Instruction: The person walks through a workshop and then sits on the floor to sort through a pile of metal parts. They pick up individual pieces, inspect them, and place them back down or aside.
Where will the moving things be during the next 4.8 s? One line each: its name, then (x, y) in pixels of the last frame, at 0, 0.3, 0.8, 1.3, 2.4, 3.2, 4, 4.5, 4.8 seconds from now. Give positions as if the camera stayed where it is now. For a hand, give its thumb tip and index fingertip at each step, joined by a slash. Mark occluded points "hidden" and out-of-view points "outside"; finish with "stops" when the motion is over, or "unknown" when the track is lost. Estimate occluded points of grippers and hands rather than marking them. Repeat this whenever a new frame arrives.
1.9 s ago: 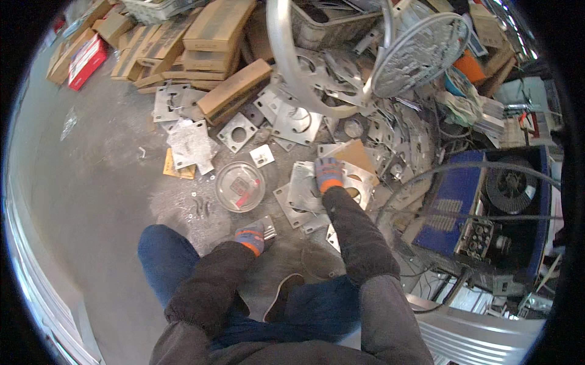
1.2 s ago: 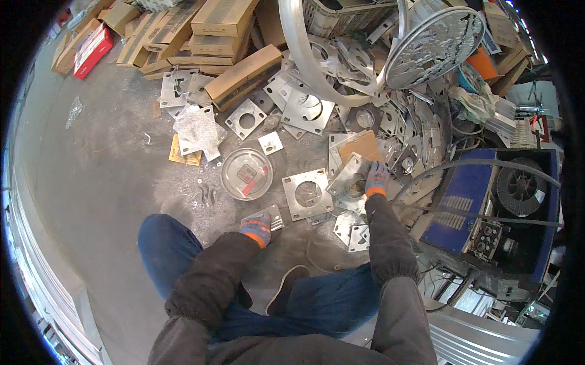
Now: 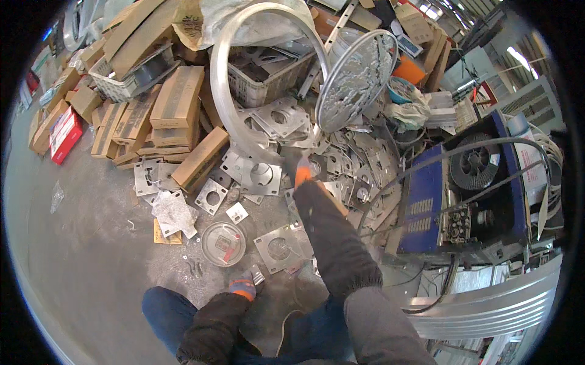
brown cardboard square: (336, 203) (336, 203) (336, 203) (336, 203) (340, 193) (293, 138) (317, 207) stops
large slotted metal plate: (301, 198) (301, 198) (301, 198) (301, 198) (350, 185) (298, 124) (284, 119) stops
rectangular metal plate: hidden hidden (304, 241) (302, 237) (295, 219) stops
left hand: (252, 284)/(250, 280) (250, 283)/(246, 274) (249, 286)/(238, 272) (259, 287)/(244, 272) (229, 279)/(228, 267) (253, 285)/(250, 278) stops
right hand: (282, 158)/(285, 154) (306, 237)/(313, 227) (293, 255)/(308, 241) (311, 237)/(311, 236) (353, 199)/(358, 197) (303, 149)/(310, 147) (317, 167)/(327, 157) (299, 144)/(305, 137) (289, 137)/(297, 130)

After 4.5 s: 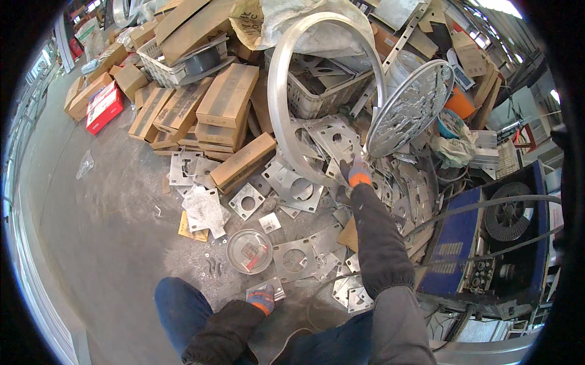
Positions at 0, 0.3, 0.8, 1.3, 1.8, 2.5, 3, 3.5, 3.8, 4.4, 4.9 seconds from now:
stack of small metal plates: (271, 290) (271, 290) (270, 290) (269, 280) (273, 278) (261, 289) (252, 289) (254, 292) (251, 294) (261, 281) (249, 260)
round tin with clear lid: (250, 252) (250, 252) (250, 252) (250, 252) (250, 252) (250, 252) (242, 263) (253, 232) (230, 112) (223, 85) (223, 85)
shiny square plate with large hole: (346, 170) (344, 168) (350, 173) (324, 258) (307, 277) hidden hidden hidden hidden hidden hidden
left hand: (270, 297)/(270, 290) (271, 297)/(270, 290) (271, 296)/(269, 288) (270, 281)/(265, 278) (279, 275)/(283, 269) (259, 294)/(260, 288) (250, 294)/(249, 288) (259, 300)/(255, 293) (255, 302)/(252, 297) (254, 291)/(250, 286) (257, 259)/(253, 259)
right hand: (345, 165)/(351, 158) (336, 156)/(344, 149) (355, 191)/(353, 181) (346, 265)/(338, 266) (328, 277)/(322, 279) (272, 231)/(286, 217) (256, 261)/(264, 250) (272, 235)/(280, 228) (248, 129)/(246, 126) (334, 268)/(333, 266) (298, 263)/(311, 259)

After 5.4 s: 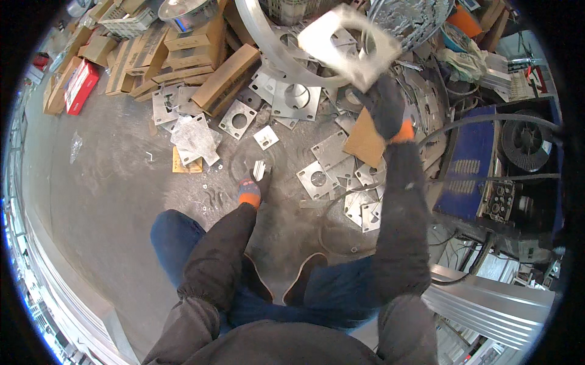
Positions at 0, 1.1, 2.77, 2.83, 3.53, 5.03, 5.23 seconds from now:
small dark plate with hole: hidden hidden (387, 145) (381, 144) (295, 34) stops
left hand: (267, 176)/(256, 174) (265, 176)/(254, 176) (263, 171)/(253, 176) (261, 172)/(255, 178) (253, 175)/(246, 176) (261, 175)/(256, 181) (262, 176)/(253, 178)
right hand: (382, 92)/(375, 89) (360, 190)/(367, 186) (382, 144)/(393, 142) (379, 144)/(387, 141) (394, 125)/(406, 117) (415, 113)/(425, 110) (413, 117)/(422, 113)

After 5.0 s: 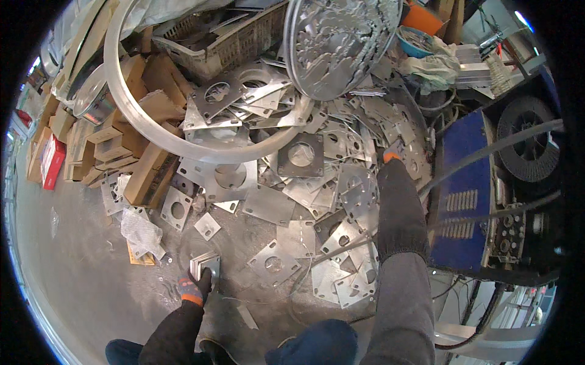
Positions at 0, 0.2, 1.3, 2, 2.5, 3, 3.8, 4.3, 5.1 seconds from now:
stack of small metal plates: (204, 267) (206, 268) (214, 258) stops
dark square plate with large hole: (301, 154) (301, 154) hidden (300, 156) (356, 185) hidden hidden hidden hidden
square metal plate with large hole: hidden hidden (266, 101) (252, 94) stops
rectangular slotted metal plate: hidden hidden hidden hidden hidden hidden (364, 217) (380, 144) (380, 144)
left hand: (207, 270)/(205, 275) (209, 269)/(203, 270) (222, 264)/(212, 261) stops
right hand: (388, 147)/(399, 140) (385, 155)/(395, 146) (298, 132)/(284, 132) (317, 179)/(310, 160) (374, 187)/(369, 189) (284, 165)/(286, 152) (383, 222)/(381, 222) (294, 177)/(289, 165) (356, 207)/(355, 207)

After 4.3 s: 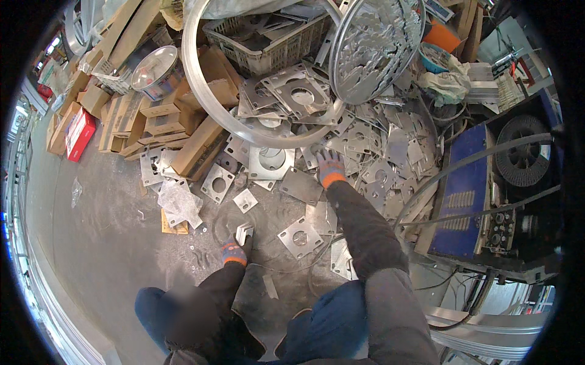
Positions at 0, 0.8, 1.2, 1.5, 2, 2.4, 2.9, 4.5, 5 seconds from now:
bright square plate with large hole: (271, 160) (271, 160) (271, 160) (274, 172) (291, 222) (274, 244) (326, 130) (301, 94) (301, 94)
right hand: (323, 166)/(320, 156) (373, 195)/(372, 196) (316, 189)/(322, 178) (274, 190)/(274, 175) (311, 211)/(307, 214) (290, 233)/(287, 237) (357, 154)/(354, 146) (383, 179)/(382, 177) (309, 238)/(321, 234)

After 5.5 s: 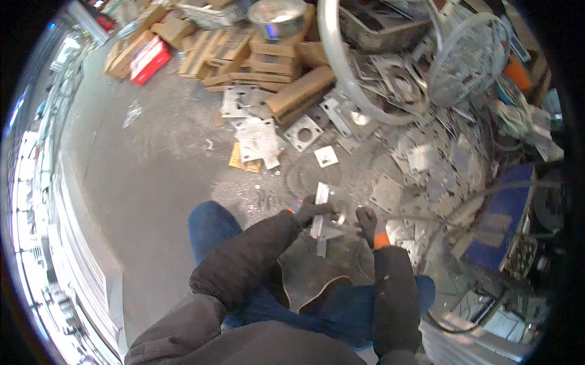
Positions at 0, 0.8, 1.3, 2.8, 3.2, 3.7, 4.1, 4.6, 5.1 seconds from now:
stack of small metal plates: (322, 212) (313, 193) (298, 205) (308, 210) (289, 189) (267, 198) (380, 181) (249, 163) (332, 185)
slotted metal plate: (258, 141) (258, 141) (258, 141) (319, 210) hidden hidden hidden hidden hidden
clear plastic bag: hidden (259, 137) (259, 137) (259, 137) (259, 137) (295, 178) hidden hidden hidden
yellow paper packet: (244, 159) (244, 159) (244, 159) (244, 159) (244, 159) (244, 159) (244, 159) (253, 154) (370, 157)
long narrow metal strip: hidden (262, 150) (262, 150) (262, 150) (262, 150) (262, 150) (262, 150) (262, 150) (299, 147)
left hand: (331, 206)/(333, 204) (325, 197)/(319, 197) (308, 208)/(305, 209) (307, 204)/(307, 203) (296, 192)/(287, 192) (297, 187)/(288, 187) (375, 186)/(371, 182) (251, 158)/(250, 157) (323, 174)/(326, 180)
right hand: (360, 211)/(359, 214) (377, 202)/(378, 200) (308, 162)/(316, 157) (345, 211)/(338, 215) (373, 210)/(375, 210) (406, 187)/(402, 181) (428, 188)/(423, 183) (419, 185)/(414, 179) (405, 191)/(405, 185)

